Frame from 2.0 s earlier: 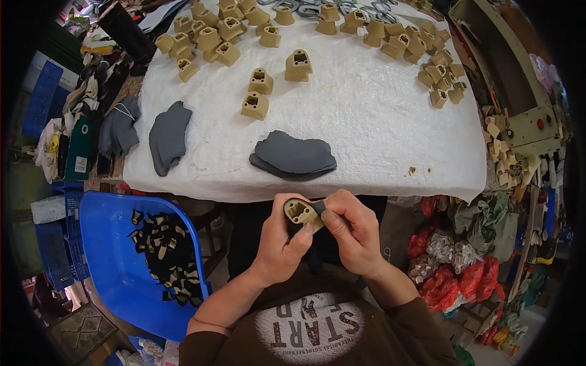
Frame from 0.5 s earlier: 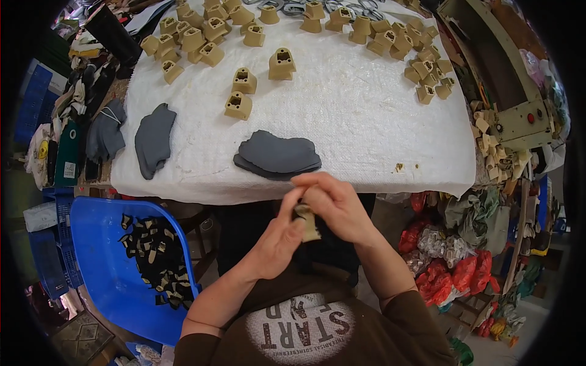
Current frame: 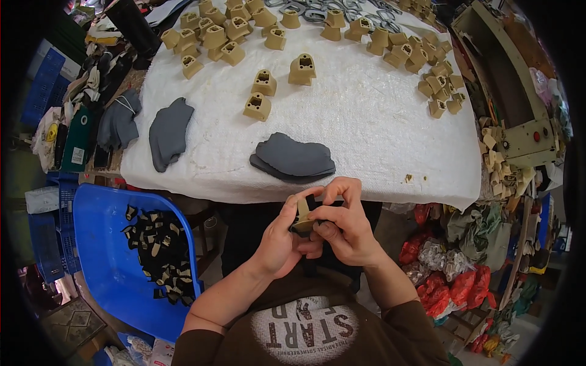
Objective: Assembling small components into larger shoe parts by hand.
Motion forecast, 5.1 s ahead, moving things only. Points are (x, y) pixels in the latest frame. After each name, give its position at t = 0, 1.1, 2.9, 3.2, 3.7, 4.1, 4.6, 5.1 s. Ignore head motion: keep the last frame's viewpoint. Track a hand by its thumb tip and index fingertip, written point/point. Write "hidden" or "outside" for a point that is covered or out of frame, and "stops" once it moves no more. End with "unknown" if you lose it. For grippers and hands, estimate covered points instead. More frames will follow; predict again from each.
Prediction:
tan plastic heel block: (303, 218) (306, 227) (317, 231) (306, 209) (300, 221) (304, 218) (316, 242) (306, 225)
dark grey heel cover piece: (300, 230) (300, 219) (304, 221) (321, 212) (313, 217) (292, 210) (299, 210) (306, 209)
left hand: (289, 197)/(321, 193) (299, 223)/(312, 207) (313, 229)/(305, 190) (317, 234)/(295, 183) (295, 220)/(300, 183) (303, 222)/(303, 191) (314, 235)/(321, 217) (293, 208)/(308, 200)
right hand: (316, 228)/(311, 219) (309, 243)/(292, 209) (303, 246)/(303, 208) (312, 224)/(317, 190) (320, 235)/(307, 201) (320, 219)/(312, 202) (312, 223)/(307, 225) (317, 217)/(299, 198)

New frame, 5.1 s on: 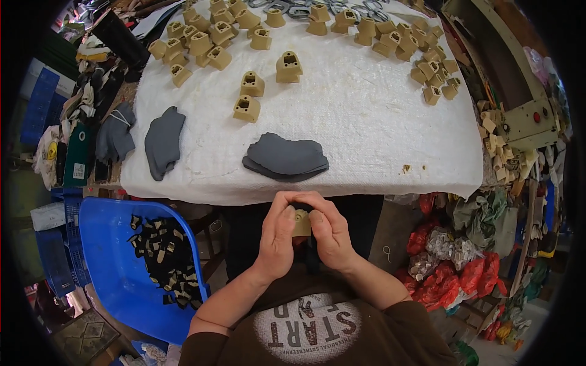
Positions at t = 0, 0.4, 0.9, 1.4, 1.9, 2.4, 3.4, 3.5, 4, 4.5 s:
tan plastic heel block: (301, 223) (209, 220) hidden hidden hidden hidden hidden hidden hidden hidden
dark grey heel cover piece: (301, 208) (217, 229) hidden hidden hidden hidden hidden hidden hidden hidden
dark grey heel cover piece: (286, 154) (286, 154) (286, 154) (280, 153) (310, 118) (256, 146) (258, 170) (264, 171) (274, 183) (274, 189)
tan plastic heel block: (289, 63) (289, 63) (289, 63) (289, 63) (289, 63) (289, 63) (333, 89) (336, 88) (357, 142) (342, 209)
left hand: (287, 208)/(304, 198) (196, 217)/(202, 203) (154, 269)/(146, 264) (150, 248)/(139, 237) (287, 175)/(294, 161) (251, 149)/(276, 151) (243, 172)/(269, 174) (245, 173)/(272, 173) (254, 185)/(277, 167) (258, 196)/(279, 173)
right hand: (312, 215)/(293, 197) (300, 193)/(300, 176) (304, 163)/(302, 149) (295, 161)/(297, 154) (323, 126)/(321, 127) (297, 129)/(298, 101) (324, 97)/(334, 77) (342, 82)/(343, 76) (346, 153)/(354, 121) (329, 232)/(346, 183)

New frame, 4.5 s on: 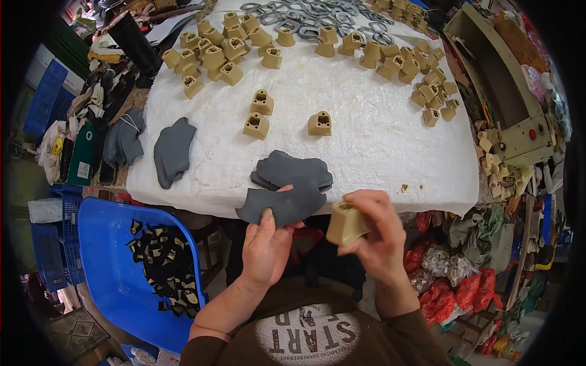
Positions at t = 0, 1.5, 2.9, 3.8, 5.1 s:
dark grey heel cover piece: (281, 204) (291, 219) (328, 235) (335, 236) (298, 225)
tan plastic heel block: (346, 224) (309, 221) (311, 235) (316, 234) (287, 219)
left hand: (267, 209)/(287, 189) (288, 222)/(300, 204) (307, 234)/(318, 218) (299, 257)/(289, 222) (293, 225)/(293, 214)
right hand: (333, 246)/(351, 201) (318, 237)/(314, 213) (311, 254)/(309, 224) (316, 249)/(311, 227) (308, 247)/(301, 224)

